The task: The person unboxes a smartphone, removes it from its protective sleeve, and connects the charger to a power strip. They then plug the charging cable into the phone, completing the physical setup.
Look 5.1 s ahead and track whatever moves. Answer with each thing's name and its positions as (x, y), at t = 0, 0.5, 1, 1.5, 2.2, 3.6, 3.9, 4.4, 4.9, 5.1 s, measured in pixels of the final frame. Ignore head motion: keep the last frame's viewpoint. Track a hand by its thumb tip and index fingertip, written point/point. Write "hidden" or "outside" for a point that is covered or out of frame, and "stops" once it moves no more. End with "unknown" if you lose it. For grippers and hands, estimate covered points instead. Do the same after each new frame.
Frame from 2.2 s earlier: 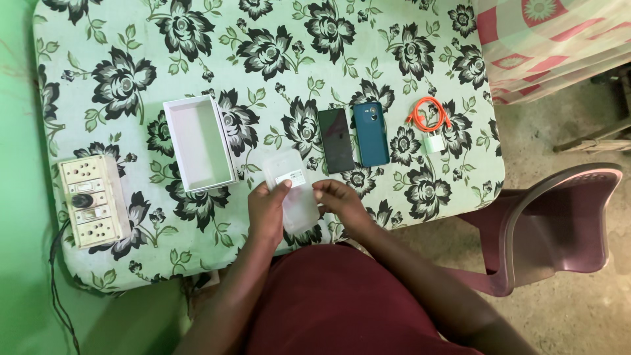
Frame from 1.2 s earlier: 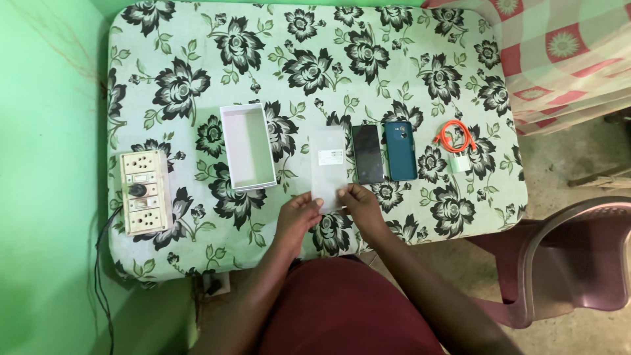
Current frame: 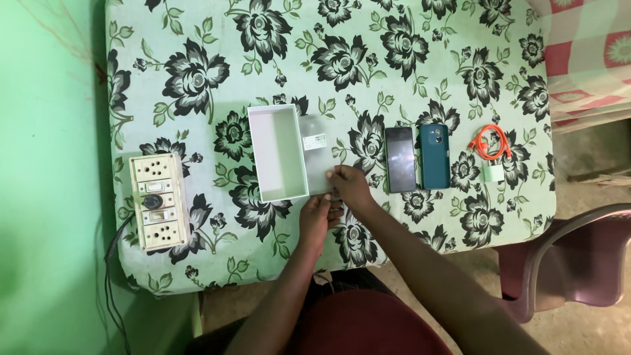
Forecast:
left hand: (327, 197)/(334, 196) (335, 210)/(334, 198) (339, 212)/(331, 194) (337, 214)/(338, 201) (335, 217)/(335, 203) (376, 223)/(370, 216) (399, 220)/(394, 212) (416, 224)/(409, 217) (436, 219)/(429, 210) (449, 215)/(445, 205)
right hand: (328, 173)/(326, 178) (326, 171)/(325, 173) (322, 174)/(335, 158) (317, 180)/(331, 158) (321, 185)/(340, 163) (377, 235)/(369, 226) (396, 231)/(386, 224) (413, 229)/(403, 226) (432, 221)/(421, 217) (453, 209)/(444, 202)

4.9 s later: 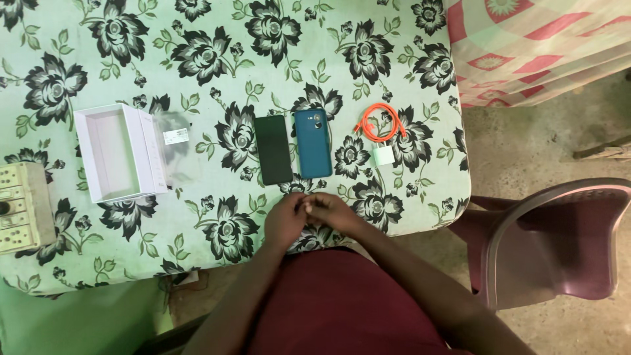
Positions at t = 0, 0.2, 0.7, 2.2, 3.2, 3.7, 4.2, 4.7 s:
mint green smartphone: (273, 149) (273, 149) (273, 149) (273, 146) (275, 160) (295, 162) (313, 170) (315, 166)
left hand: (305, 206)/(304, 197) (321, 202)/(321, 191) (339, 200)/(336, 188) (279, 157)/(257, 152) (278, 172)/(263, 167) (288, 150)/(289, 161) (296, 132)/(284, 121) (299, 122)/(294, 110)
right hand: (307, 208)/(303, 205) (329, 195)/(324, 188) (358, 172)/(356, 167) (313, 181)/(321, 170) (263, 200)/(284, 156) (290, 202)/(306, 159) (311, 212)/(315, 167) (331, 207)/(316, 163)

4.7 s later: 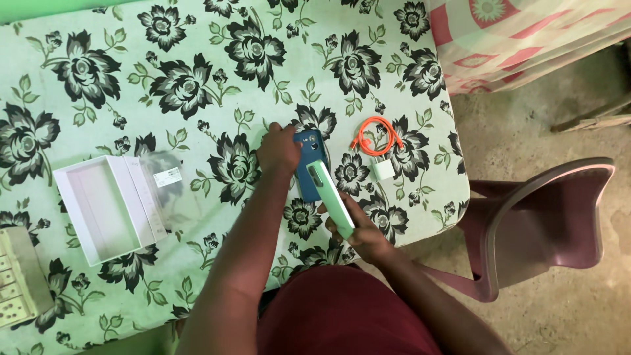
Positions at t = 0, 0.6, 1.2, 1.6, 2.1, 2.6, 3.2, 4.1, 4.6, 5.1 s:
mint green smartphone: (330, 198) (347, 187) (345, 208) (324, 224) (277, 249) (264, 249) (268, 249) (272, 256) stops
dark teal phone case: (314, 166) (313, 172) (301, 196) (283, 214) (273, 225) (264, 235) (270, 237) (276, 246) stops
left hand: (300, 145)/(294, 133) (299, 142)/(293, 139) (270, 170)/(270, 163) (247, 194)/(246, 184) (235, 220)/(236, 206) (222, 231)/(222, 219) (224, 239)/(226, 223) (223, 244)/(235, 213) stops
right hand: (354, 242)/(328, 192) (385, 221)/(339, 191) (384, 252)/(336, 202) (353, 280)/(327, 209) (316, 287)/(283, 233) (301, 286)/(270, 235) (306, 284)/(275, 236) (311, 287)/(274, 249) (306, 292)/(267, 256) (308, 287)/(265, 250)

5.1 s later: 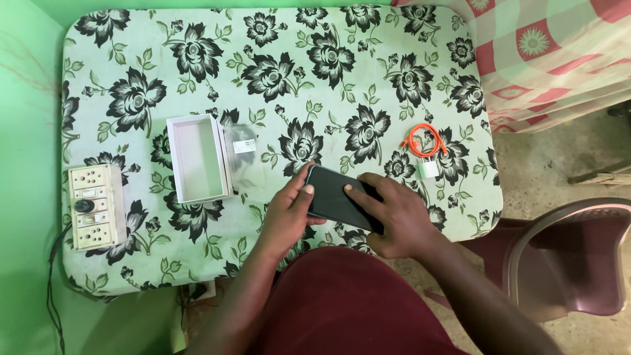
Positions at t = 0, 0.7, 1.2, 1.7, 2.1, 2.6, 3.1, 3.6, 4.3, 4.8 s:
mint green smartphone: (348, 200) (338, 197) (342, 195) (343, 197) (343, 188) (341, 181) (333, 183) (335, 190) (334, 190) (339, 193)
dark teal phone case: (347, 200) (338, 197) (341, 195) (342, 197) (342, 188) (340, 181) (333, 183) (335, 190) (334, 190) (339, 193)
left hand: (311, 185)/(314, 161) (300, 179)/(306, 160) (299, 181)/(302, 157) (303, 173)/(308, 151) (308, 151)/(313, 141) (336, 174)/(338, 167) (331, 178)/(337, 176) (332, 182)/(339, 181) (334, 184)/(336, 181) (340, 186)/(341, 189)
right hand: (373, 232)/(349, 188) (356, 235)/(341, 185) (406, 187)/(402, 168) (393, 196)/(380, 190) (384, 193)/(373, 198) (378, 196)/(376, 204) (367, 201)/(366, 215) (366, 205)/(366, 220) (370, 213)/(372, 230) (374, 211)/(382, 228)

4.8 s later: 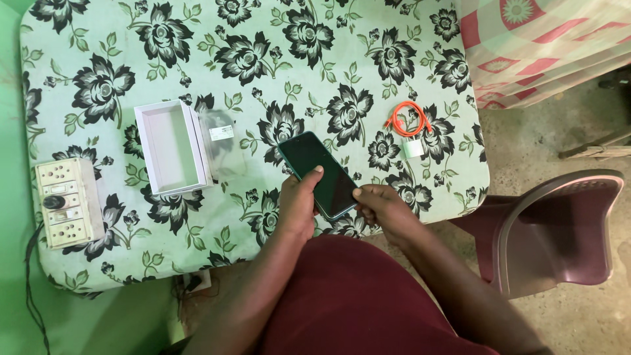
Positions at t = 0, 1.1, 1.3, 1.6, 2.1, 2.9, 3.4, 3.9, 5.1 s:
mint green smartphone: (319, 176) (334, 183) (330, 184) (330, 186) (333, 187) (338, 190) (344, 188) (347, 186) (337, 174)
dark teal phone case: (319, 176) (334, 183) (330, 184) (330, 186) (333, 187) (338, 190) (344, 188) (347, 186) (337, 174)
left hand: (319, 168)/(322, 172) (326, 176)/(334, 174) (315, 174)/(326, 175) (316, 188)/(315, 206) (323, 196)/(319, 214) (333, 218)/(332, 230) (339, 225)/(336, 237) (341, 230)/(336, 240) (338, 224)/(327, 236)
right hand: (356, 192)/(364, 208) (348, 192)/(343, 205) (343, 194)/(341, 209) (347, 195)/(338, 205) (351, 196)/(342, 205) (354, 198)/(347, 211) (359, 198)/(352, 211) (361, 198)/(355, 210) (355, 213)/(347, 213)

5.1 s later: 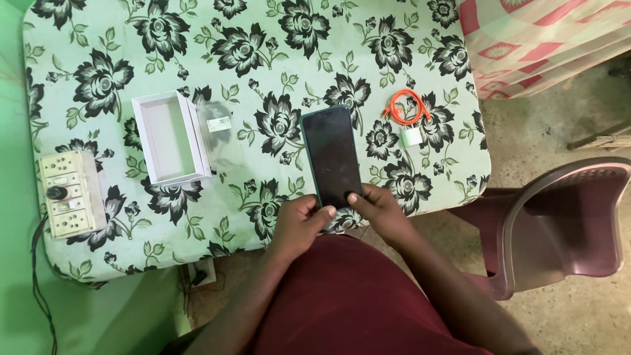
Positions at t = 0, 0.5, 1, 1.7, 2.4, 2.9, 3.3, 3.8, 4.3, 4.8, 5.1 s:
mint green smartphone: (332, 159) (325, 165) (328, 168) (337, 180) (329, 184) (325, 184) (320, 182) (322, 184) (324, 183) (328, 174) (335, 175)
dark teal phone case: (332, 159) (325, 165) (328, 167) (336, 179) (329, 182) (325, 182) (320, 179) (321, 182) (324, 180) (328, 171) (335, 173)
left hand: (333, 209)/(323, 220) (329, 206)/(329, 203) (328, 206)/(326, 201) (329, 198)/(327, 195) (327, 187)/(326, 178) (319, 181)/(317, 176) (318, 174)/(317, 165) (322, 176)/(322, 165) (322, 169)/(321, 158) (326, 162)/(323, 148) (328, 170)/(324, 162)
right hand: (351, 198)/(343, 198) (344, 202)/(336, 204) (347, 205)/(342, 203) (348, 197)/(342, 188) (344, 183)/(337, 172) (338, 174)/(336, 168) (333, 179)/(331, 157) (331, 174)/(326, 164) (333, 168)/(329, 160) (344, 162)/(342, 149) (352, 158)/(349, 146)

